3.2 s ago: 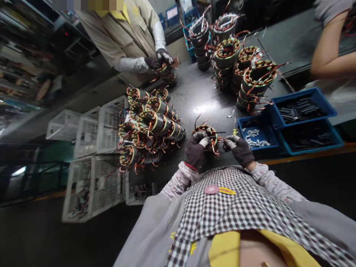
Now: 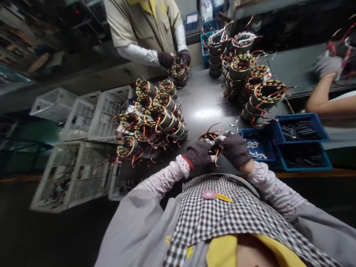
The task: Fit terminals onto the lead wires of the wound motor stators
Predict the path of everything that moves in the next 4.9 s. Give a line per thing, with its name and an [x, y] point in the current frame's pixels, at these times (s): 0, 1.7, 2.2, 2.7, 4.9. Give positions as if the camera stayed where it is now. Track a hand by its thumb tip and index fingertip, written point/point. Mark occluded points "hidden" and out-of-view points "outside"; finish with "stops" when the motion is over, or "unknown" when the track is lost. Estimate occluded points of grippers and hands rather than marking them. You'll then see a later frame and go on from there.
left hand: [217, 157]/[218, 148] [218, 146]/[214, 148] [217, 157]/[216, 146] [222, 160]/[215, 154] [207, 144]/[208, 143]
right hand: [217, 141]/[217, 143] [221, 144]/[219, 144] [260, 145]/[256, 142] [212, 127]/[211, 127] [211, 140]/[210, 138]

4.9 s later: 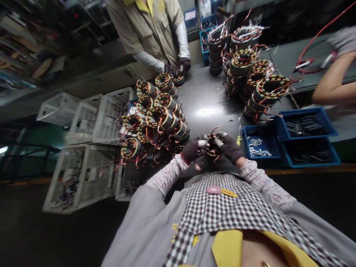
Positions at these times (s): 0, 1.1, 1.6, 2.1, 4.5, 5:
wound stator with lead wires: [214, 145] [215, 145] [212, 144] [204, 144] [178, 152] [178, 152]
wound stator with lead wires: hidden hidden hidden [220, 145] [215, 145] [211, 149]
left hand: [211, 144]/[211, 142] [219, 157]/[222, 147] [221, 153]/[220, 153] [211, 154]/[207, 153] [212, 152]/[209, 153] [207, 148]/[202, 155]
right hand: [215, 139]/[213, 137] [224, 150]/[222, 151] [211, 131]/[212, 126] [236, 136]/[234, 133] [216, 137]/[214, 137] [210, 142]/[207, 141]

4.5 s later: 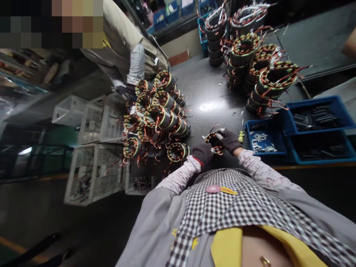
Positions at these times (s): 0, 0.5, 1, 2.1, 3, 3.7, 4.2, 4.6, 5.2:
wound stator with lead wires: [215, 142] [211, 146] [217, 146] [212, 146] hidden [170, 151] stops
left hand: [213, 149]/[210, 151] [206, 146]/[202, 153] [213, 145]/[216, 141] unknown
right hand: [216, 134]/[214, 134] [211, 139]/[208, 138] [225, 138]/[224, 137] [214, 138]/[213, 132] [233, 141]/[232, 138] [220, 144]/[219, 146] [217, 140]/[219, 140] [218, 144]/[215, 142] [216, 145]/[214, 145]

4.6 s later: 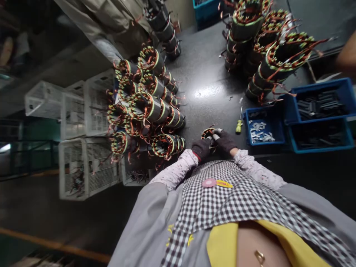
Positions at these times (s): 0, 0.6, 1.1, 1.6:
left hand: [210, 143]/[210, 140] [208, 141]/[210, 137] [214, 149]/[214, 143] unknown
right hand: [214, 135]/[212, 133] [213, 137]/[211, 137] [259, 133]/[252, 129] [314, 139]/[312, 138]

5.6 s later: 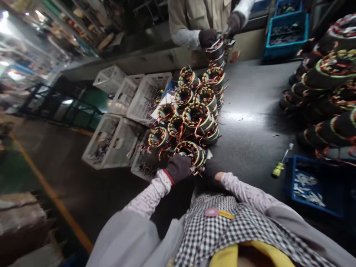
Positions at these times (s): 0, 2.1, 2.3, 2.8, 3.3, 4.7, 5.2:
yellow-handled screwdriver: [280, 166] [327, 203] [333, 191] [296, 182] [293, 177] [278, 172] [272, 173]
stack of wound stators: [333, 131] [252, 145] [248, 156] [239, 158] [231, 161] [229, 159] [231, 162]
left hand: [193, 167]/[188, 163] [253, 149]/[253, 149] [248, 154]/[249, 159] unknown

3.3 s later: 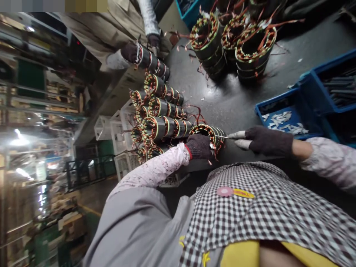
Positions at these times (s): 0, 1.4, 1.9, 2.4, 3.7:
stack of wound stators: [208, 140] [206, 140] [206, 142] hidden [201, 137]
left hand: [211, 151]/[210, 147] [206, 152]/[201, 148] [208, 152]/[205, 150] unknown
right hand: [235, 145]/[228, 143] [234, 146]/[229, 140] [236, 148]/[232, 146] [222, 142]/[217, 135] [232, 147]/[229, 142]

